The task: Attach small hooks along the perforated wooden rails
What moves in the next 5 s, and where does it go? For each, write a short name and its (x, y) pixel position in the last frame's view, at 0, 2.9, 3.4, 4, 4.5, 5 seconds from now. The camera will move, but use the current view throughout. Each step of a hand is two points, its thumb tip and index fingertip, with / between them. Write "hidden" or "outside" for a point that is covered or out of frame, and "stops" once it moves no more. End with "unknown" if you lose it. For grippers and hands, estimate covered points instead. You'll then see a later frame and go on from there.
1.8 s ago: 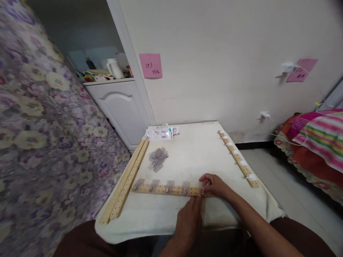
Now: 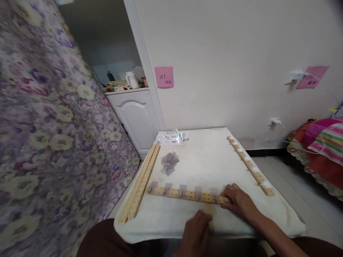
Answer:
perforated wooden rail with gray hooks: (189, 196) (228, 155) (229, 156) (229, 163) stops
small translucent gray hook: (215, 195) (238, 174) (240, 176) (245, 179) stops
right hand: (225, 204)/(224, 201) (241, 180)/(244, 183) (242, 182)/(244, 181) (232, 197)/(234, 190) (225, 200)/(226, 194) (224, 200)/(226, 195)

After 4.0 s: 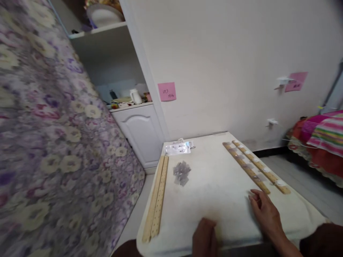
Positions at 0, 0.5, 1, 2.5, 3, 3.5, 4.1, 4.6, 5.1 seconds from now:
perforated wooden rail: (161, 191) (162, 193) (161, 194) (172, 188) (206, 184) (218, 212) (213, 207) (213, 204) (215, 207)
left hand: (214, 232)/(219, 229) (155, 240)/(154, 233) (155, 237)/(155, 234) (178, 223)/(168, 208) unknown
right hand: (252, 198)/(252, 192) (246, 202)/(245, 197) (245, 202)/(245, 198) (234, 201)/(232, 194) (212, 208)/(208, 192) (235, 217)/(219, 210) (229, 210)/(218, 205) (229, 207)/(218, 202) (213, 193)/(209, 189)

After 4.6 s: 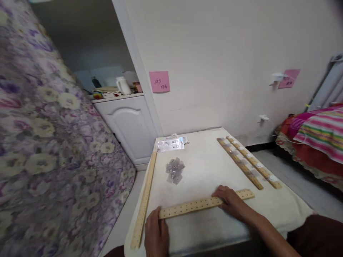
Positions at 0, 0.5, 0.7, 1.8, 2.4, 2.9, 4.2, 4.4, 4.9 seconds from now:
small translucent gray hook: hidden hidden hidden (177, 212) (179, 230) (167, 221) (162, 217) stops
left hand: (162, 220)/(159, 208) (161, 225)/(159, 210) (159, 226)/(157, 212) (159, 228)/(161, 220) (173, 233)/(170, 226) (161, 238)/(159, 229) (158, 227)/(160, 223) stops
right hand: (224, 205)/(213, 201) (208, 191)/(204, 187) (188, 182)/(186, 180) (184, 209)/(185, 214) (187, 217)/(183, 213) (169, 213)/(164, 212) (165, 208)/(158, 209) (164, 208)/(158, 208) (164, 211)/(158, 208)

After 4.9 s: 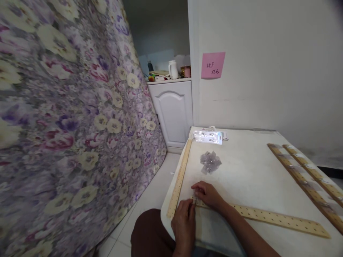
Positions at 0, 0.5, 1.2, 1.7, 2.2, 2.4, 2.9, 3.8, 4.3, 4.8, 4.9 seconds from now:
small translucent gray hook: hidden hidden hidden hidden hidden hidden (210, 167) (232, 180) (236, 178) stops
left hand: (193, 205)/(194, 202) (193, 205)/(195, 202) (192, 205)/(192, 200) (189, 208)/(187, 197) (188, 207)/(186, 195) (189, 207)/(186, 195) (188, 208)/(188, 196) (190, 208)/(191, 197) stops
right hand: (198, 194)/(192, 188) (197, 198)/(193, 190) (205, 195)/(201, 188) (237, 215)/(231, 207) (234, 214)/(229, 204) (229, 193)/(226, 189) (213, 171)/(210, 171) (239, 184)/(235, 183) (245, 181)/(243, 180) (240, 183)/(241, 180) (242, 184)/(243, 180)

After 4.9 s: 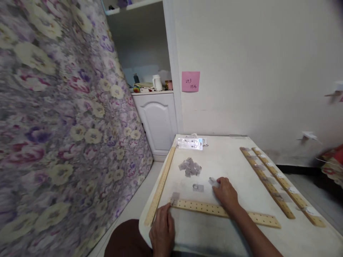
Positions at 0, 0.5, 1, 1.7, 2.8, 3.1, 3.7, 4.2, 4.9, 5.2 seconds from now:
small translucent gray hook: (213, 182) (196, 216) (196, 217) (189, 203) stops
left hand: (169, 215)/(170, 204) (187, 217)/(190, 215) (191, 214)/(192, 220) (183, 219)/(186, 215) (182, 229)/(189, 210) (182, 229)/(189, 210) (182, 228)/(189, 210) (183, 227)/(189, 210) (181, 228)/(188, 209) (180, 229)/(188, 209)
right hand: (216, 187)/(217, 183) (203, 222)/(201, 209) (201, 220)/(193, 207) (192, 197)/(189, 197) (193, 197)/(189, 196) (193, 197)/(189, 196) (193, 197)/(189, 196) (190, 198)/(190, 196) (191, 203)/(189, 196) (191, 202)/(189, 196)

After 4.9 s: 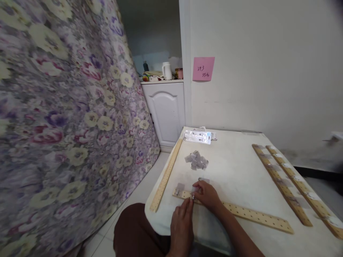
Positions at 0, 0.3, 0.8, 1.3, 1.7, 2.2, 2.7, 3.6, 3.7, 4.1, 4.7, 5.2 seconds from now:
perforated wooden rail: (228, 207) (228, 207) (228, 207) (228, 207) (228, 207) (227, 208) (221, 205) (218, 203) stops
small translucent gray hook: (179, 189) (179, 189) (179, 189) (179, 189) (179, 189) (179, 190) (174, 182) stops
small translucent gray hook: (193, 193) (193, 193) (193, 193) (193, 193) (194, 193) (194, 194) (188, 188) stops
small translucent gray hook: (204, 180) (204, 180) (204, 180) (204, 180) (204, 180) (204, 180) (204, 180) (203, 180) (203, 179) (211, 184) (204, 193) (204, 193)
left hand: (184, 217)/(192, 200) (183, 218)/(192, 200) (184, 217)/(192, 201) (183, 219)/(192, 201) (182, 220)/(192, 201) (186, 218)/(193, 211) (187, 217)/(193, 212) (185, 216)/(193, 210) (185, 216)/(193, 209) (187, 218)/(194, 211) (198, 209)/(202, 200) (200, 207)/(205, 200)
right hand: (195, 194)/(194, 187) (195, 194)/(194, 187) (195, 195)/(194, 188) (195, 194)/(194, 188) (201, 194)/(199, 188) (234, 214)/(229, 207) (227, 212)/(222, 204) (207, 182)/(208, 179) (208, 183)/(208, 180) (214, 181)/(211, 180) (206, 187)/(201, 187) (206, 187)/(200, 187)

